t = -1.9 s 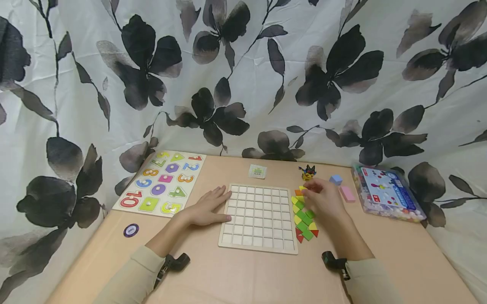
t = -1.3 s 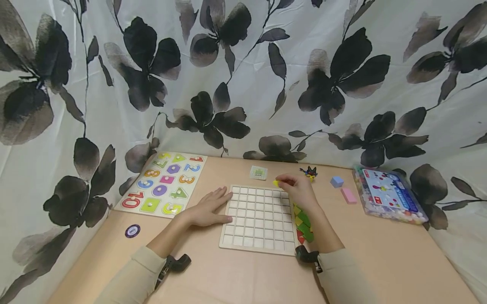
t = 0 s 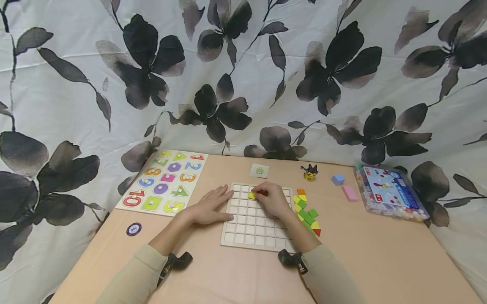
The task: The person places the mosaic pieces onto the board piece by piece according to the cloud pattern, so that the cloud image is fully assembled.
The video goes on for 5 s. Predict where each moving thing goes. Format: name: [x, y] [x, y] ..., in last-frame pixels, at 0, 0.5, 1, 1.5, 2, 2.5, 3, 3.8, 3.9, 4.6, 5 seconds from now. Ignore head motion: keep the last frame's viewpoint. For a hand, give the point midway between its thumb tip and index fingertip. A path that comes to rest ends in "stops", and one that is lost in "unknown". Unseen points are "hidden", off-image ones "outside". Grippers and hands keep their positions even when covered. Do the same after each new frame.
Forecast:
right hand: [251, 194] [251, 196] [251, 196] [261, 184] [286, 177] [297, 182] [299, 190] [298, 192] [298, 192] [300, 189] [298, 181]

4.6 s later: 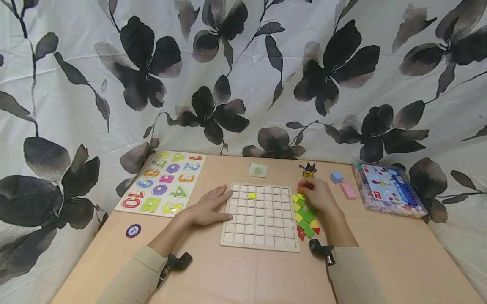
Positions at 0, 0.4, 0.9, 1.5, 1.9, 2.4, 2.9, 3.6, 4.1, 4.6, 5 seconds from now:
orange square mosaic tile: [299, 189] [297, 182] [281, 182] [268, 186] [262, 190] [260, 195] stops
right hand: [299, 187] [296, 180] [282, 181] [268, 187] [262, 191] [260, 195] [260, 196] [261, 195] [277, 181] [294, 181] [299, 188]

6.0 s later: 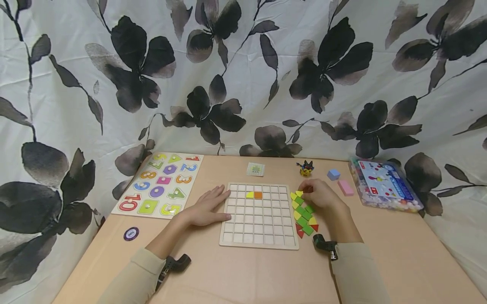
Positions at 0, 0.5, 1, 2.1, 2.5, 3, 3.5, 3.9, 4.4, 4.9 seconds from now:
yellow mosaic tile: [299, 193] [298, 192] [297, 182] [272, 186] [267, 191] [266, 195] stops
right hand: [300, 194] [299, 191] [298, 180] [271, 185] [267, 189] [264, 193] [263, 192] [263, 194] [263, 195] [270, 184]

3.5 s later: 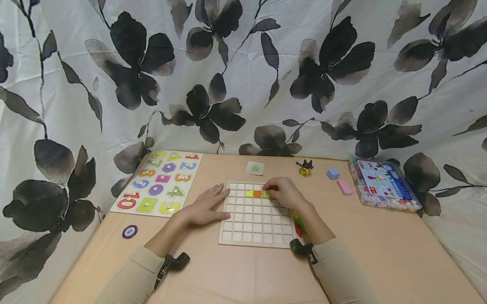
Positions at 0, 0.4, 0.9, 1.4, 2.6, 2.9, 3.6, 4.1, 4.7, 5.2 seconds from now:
yellow mosaic tile: [292, 195] [292, 195] [292, 195] [292, 195] [292, 195] [291, 194] [292, 194] [292, 193] [289, 184] [273, 179]
right hand: [263, 191] [262, 193] [262, 194] [270, 183] [290, 191] [290, 194] [289, 194] [290, 194] [288, 180] [273, 180]

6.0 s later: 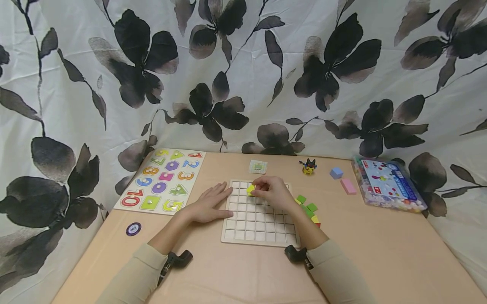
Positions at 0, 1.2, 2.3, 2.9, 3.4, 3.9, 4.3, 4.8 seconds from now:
yellow mosaic tile: [250, 188] [243, 198] stops
right hand: [250, 190] [241, 200] [246, 189] [271, 178] [290, 177] [299, 188] [300, 194] [299, 199]

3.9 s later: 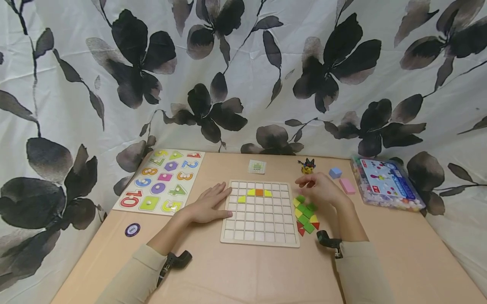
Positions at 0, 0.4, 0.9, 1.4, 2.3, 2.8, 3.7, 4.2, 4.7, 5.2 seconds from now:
green square mosaic tile: [301, 198] [301, 198] [299, 198] [300, 197] [296, 187] [290, 184] [264, 186] [255, 192] [250, 197] [250, 199]
right hand: [298, 188] [298, 194] [298, 198] [299, 199] [297, 188] [291, 184] [265, 189] [254, 194] [249, 200] [249, 201]

